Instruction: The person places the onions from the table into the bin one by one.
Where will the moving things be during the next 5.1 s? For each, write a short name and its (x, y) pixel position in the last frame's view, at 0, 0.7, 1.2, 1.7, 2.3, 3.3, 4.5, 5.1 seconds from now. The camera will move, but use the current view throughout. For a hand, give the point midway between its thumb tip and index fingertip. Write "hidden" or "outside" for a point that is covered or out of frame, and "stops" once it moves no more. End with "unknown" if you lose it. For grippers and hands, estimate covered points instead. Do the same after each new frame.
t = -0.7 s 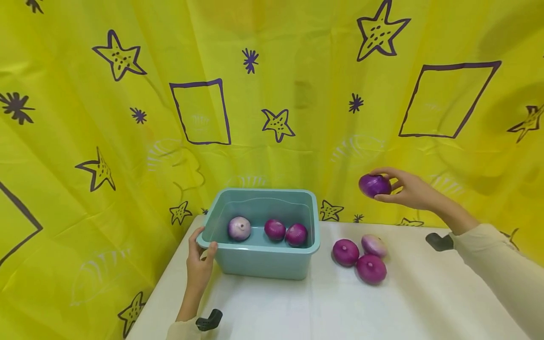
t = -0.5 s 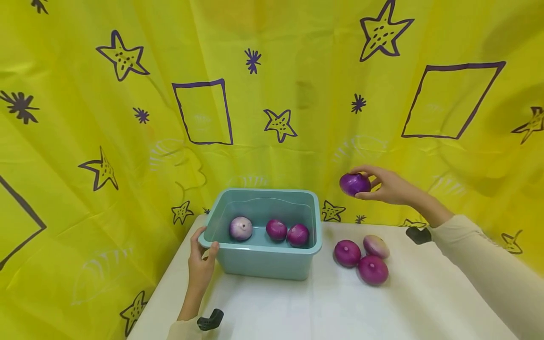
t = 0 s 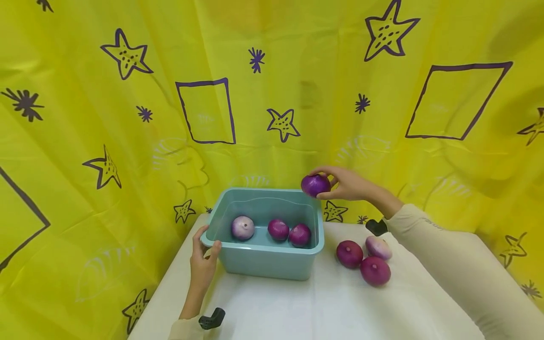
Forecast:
glossy violet onion: (315, 185) (278, 194) (265, 202) (261, 217) hidden hidden hidden hidden
right hand: (318, 187) (280, 197) (266, 205) (263, 206) (270, 201) (361, 213) (381, 242) (380, 245)

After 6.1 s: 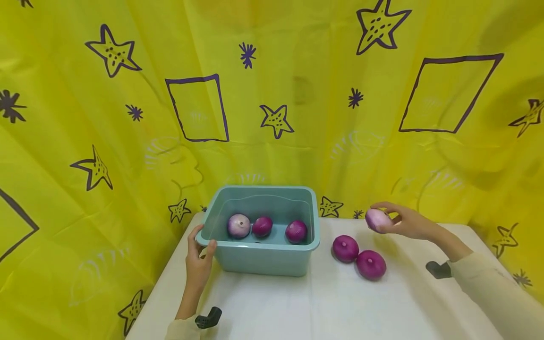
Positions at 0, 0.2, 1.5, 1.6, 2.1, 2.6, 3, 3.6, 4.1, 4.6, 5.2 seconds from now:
pale pink-white onion: (378, 221) (377, 208) (368, 191) (362, 189) (320, 183) (285, 191) (270, 197) (264, 203) hidden hidden hidden
right hand: (380, 220) (379, 209) (370, 193) (364, 191) (321, 185) (285, 193) (271, 199) (264, 205) (264, 204) (284, 198) (338, 213)

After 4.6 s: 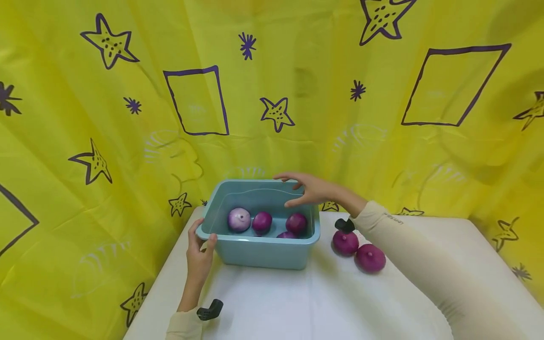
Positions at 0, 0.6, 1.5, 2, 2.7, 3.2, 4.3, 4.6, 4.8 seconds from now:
magenta onion: (370, 258) (370, 258) (370, 258) (372, 258) (371, 258) (374, 257) (383, 199) (383, 199) (379, 196)
right hand: (284, 192) (339, 208) (371, 253) (376, 260) (376, 260) (379, 258) (389, 202) (388, 202) (384, 199)

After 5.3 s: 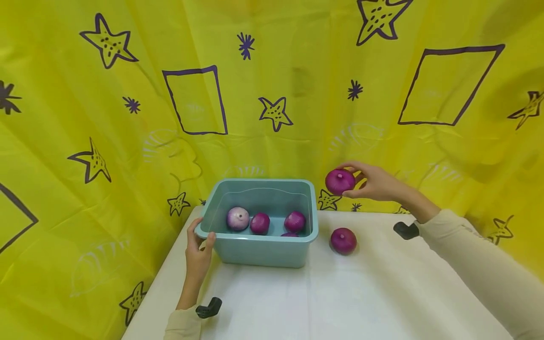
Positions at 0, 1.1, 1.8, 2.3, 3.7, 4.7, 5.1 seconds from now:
magenta onion: (340, 181) (270, 186) (262, 194) (276, 228) stops
right hand: (345, 184) (274, 188) (265, 195) (264, 190) (340, 199) (346, 237) (348, 243)

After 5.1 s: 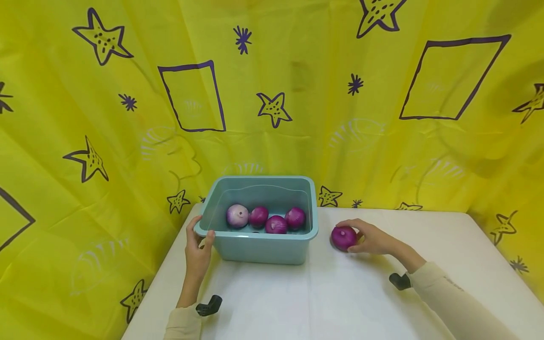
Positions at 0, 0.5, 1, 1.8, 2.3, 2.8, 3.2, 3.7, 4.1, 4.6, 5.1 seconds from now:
magenta onion: (343, 237) (343, 237) (343, 237) (344, 237) (350, 221) (361, 187) (363, 169) (360, 167) (336, 168) (294, 171) (274, 178)
right hand: (348, 240) (347, 239) (347, 239) (347, 239) (353, 224) (364, 189) (367, 172) (363, 170) (339, 170) (297, 173) (276, 181)

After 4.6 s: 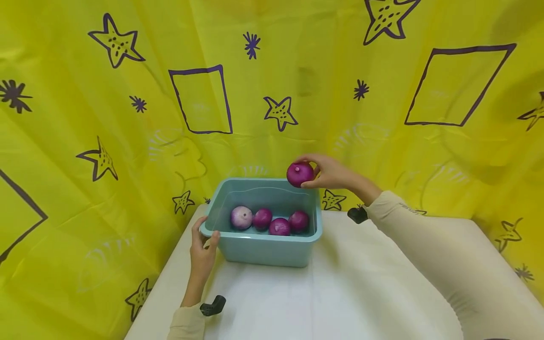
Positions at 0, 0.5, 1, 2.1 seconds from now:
magenta onion: (300, 174) (280, 180) (271, 197) (266, 222)
right hand: (303, 176) (281, 183) (272, 199) (275, 189)

